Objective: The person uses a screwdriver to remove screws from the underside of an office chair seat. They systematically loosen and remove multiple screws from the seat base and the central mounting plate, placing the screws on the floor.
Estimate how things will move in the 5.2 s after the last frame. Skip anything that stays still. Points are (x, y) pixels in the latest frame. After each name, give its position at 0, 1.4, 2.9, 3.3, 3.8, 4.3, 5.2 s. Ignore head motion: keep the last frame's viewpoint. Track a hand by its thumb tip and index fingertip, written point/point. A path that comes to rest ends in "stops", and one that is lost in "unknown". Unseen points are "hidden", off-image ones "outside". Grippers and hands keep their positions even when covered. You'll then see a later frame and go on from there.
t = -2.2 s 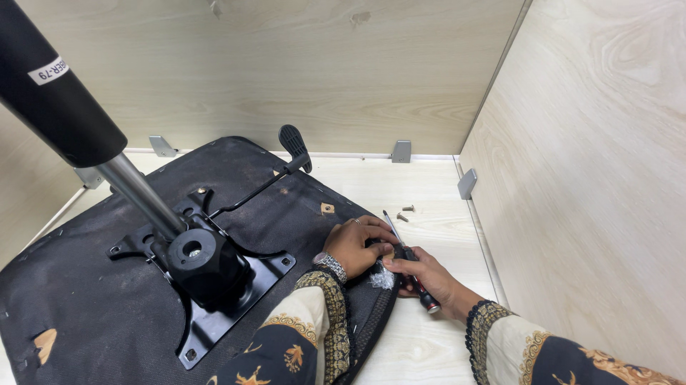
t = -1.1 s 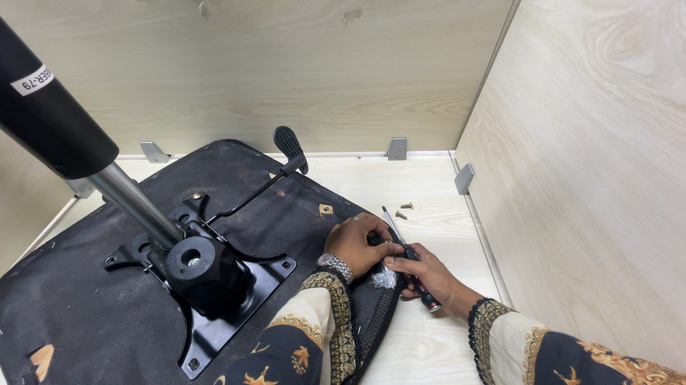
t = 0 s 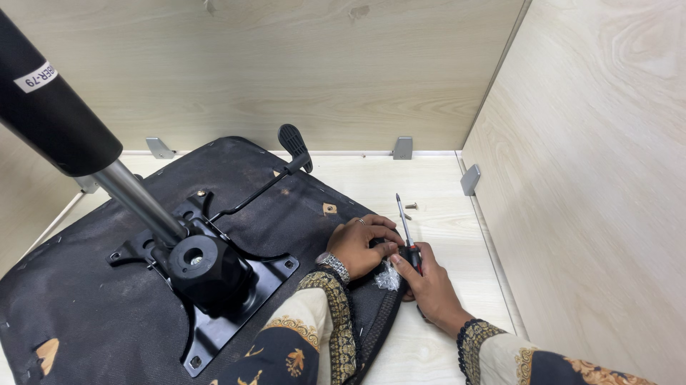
left hand: (400, 245)/(398, 242) (401, 250)/(387, 247) (401, 250)/(398, 238) (398, 253)/(396, 247) (398, 252)/(393, 246) (401, 252)/(384, 247) (396, 250)/(393, 244)

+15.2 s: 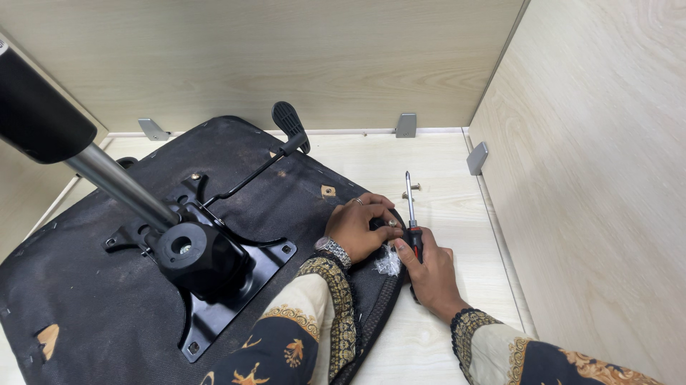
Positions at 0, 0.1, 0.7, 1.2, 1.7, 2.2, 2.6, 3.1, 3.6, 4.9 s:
black and red screwdriver: (415, 233) (415, 233) (413, 235) (420, 229) (426, 226) (426, 225) (425, 224) (426, 225) (412, 227) (306, 223)
black office chair seat with gas lift: (197, 252) (197, 252) (197, 252) (197, 252) (197, 252) (197, 252) (197, 252) (197, 252) (193, 251) (211, 258)
small metal screw: (392, 224) (392, 224) (389, 224) (408, 191) hidden hidden hidden (390, 210) stops
left hand: (399, 232)/(393, 226) (401, 234)/(387, 224) (400, 229)/(384, 222) (409, 198)/(395, 198) (417, 187)/(416, 185) (414, 192)/(418, 192) (416, 193)/(417, 192) (417, 188)/(418, 184) (397, 212)/(369, 179) (226, 284)/(224, 247)
right hand: (398, 240)/(406, 241) (398, 241)/(408, 240) (397, 242)/(406, 241) (407, 231)/(411, 242) (412, 223)/(418, 237) (411, 221)/(415, 237) (412, 224)/(414, 233) (414, 224)/(417, 229) (405, 237)/(414, 217) (317, 247)/(320, 209)

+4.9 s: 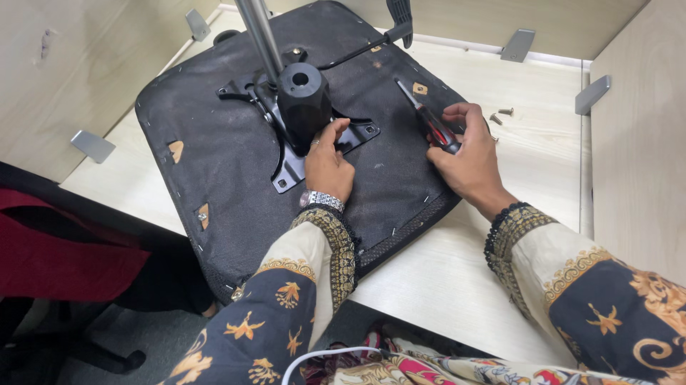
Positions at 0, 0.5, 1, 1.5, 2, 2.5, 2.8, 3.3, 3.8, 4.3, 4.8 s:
black and red screwdriver: (431, 122) (428, 129) (429, 132) (428, 133) (445, 136) (455, 154) (446, 151) (436, 147) (434, 146) (436, 159) (435, 159)
black office chair seat with gas lift: (300, 144) (303, 147) (303, 146) (303, 144) (304, 142) (319, 127) (325, 127) (331, 142) (325, 137) (334, 129) (336, 131)
left hand: (335, 155)/(344, 120) (340, 157)/(353, 141) (343, 156)/(355, 140) (346, 154)/(358, 139) (371, 157)/(379, 134) (406, 166)/(413, 139) (387, 169)/(412, 157) (298, 153)/(309, 132) (298, 161)/(311, 143) (306, 280)/(353, 193) (306, 291)/(351, 205)
right hand: (432, 149)/(450, 112) (429, 150)/(440, 130) (428, 148)/(445, 132) (427, 153)/(442, 136) (447, 163)/(457, 144) (450, 178)/(469, 159) (439, 178)/(462, 161) (427, 174)/(452, 158) (432, 164)/(458, 149) (426, 161)/(440, 162) (423, 161)/(438, 160)

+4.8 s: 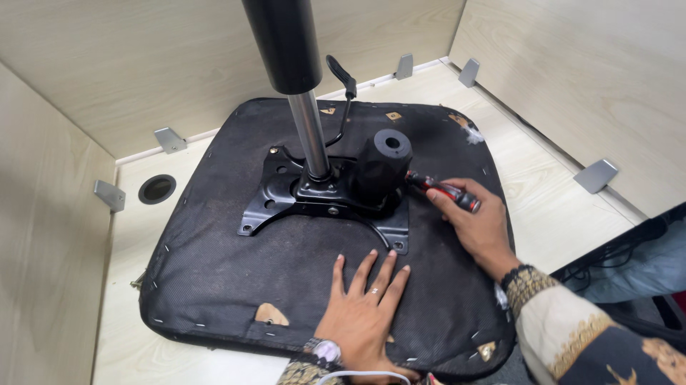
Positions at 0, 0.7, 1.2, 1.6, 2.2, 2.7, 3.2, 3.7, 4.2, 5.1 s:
black and red screwdriver: (439, 189) (477, 216) (487, 217) (490, 209) (494, 199) (618, 157) (604, 202) (605, 211) (603, 214) (598, 212)
black office chair seat with gas lift: (330, 212) (336, 226) (341, 229) (341, 222) (349, 216) (351, 219) (356, 219) stops
left hand: (415, 376)/(399, 267) (455, 361)/(431, 252) (459, 350)/(441, 258) (467, 344)/(449, 250) (477, 331)/(464, 241) (511, 285)/(485, 225) (523, 302)/(510, 254) (536, 290)/(530, 271) (534, 284)/(529, 270) (539, 288)/(528, 271)
right hand: (433, 196)/(439, 189) (483, 225)/(491, 217) (494, 221)/(498, 221) (505, 209)/(504, 210) (510, 198)/(509, 199) (653, 119)/(634, 133) (628, 154)/(612, 170) (618, 168)/(605, 177) (612, 176)/(601, 183) (586, 197)/(582, 204)

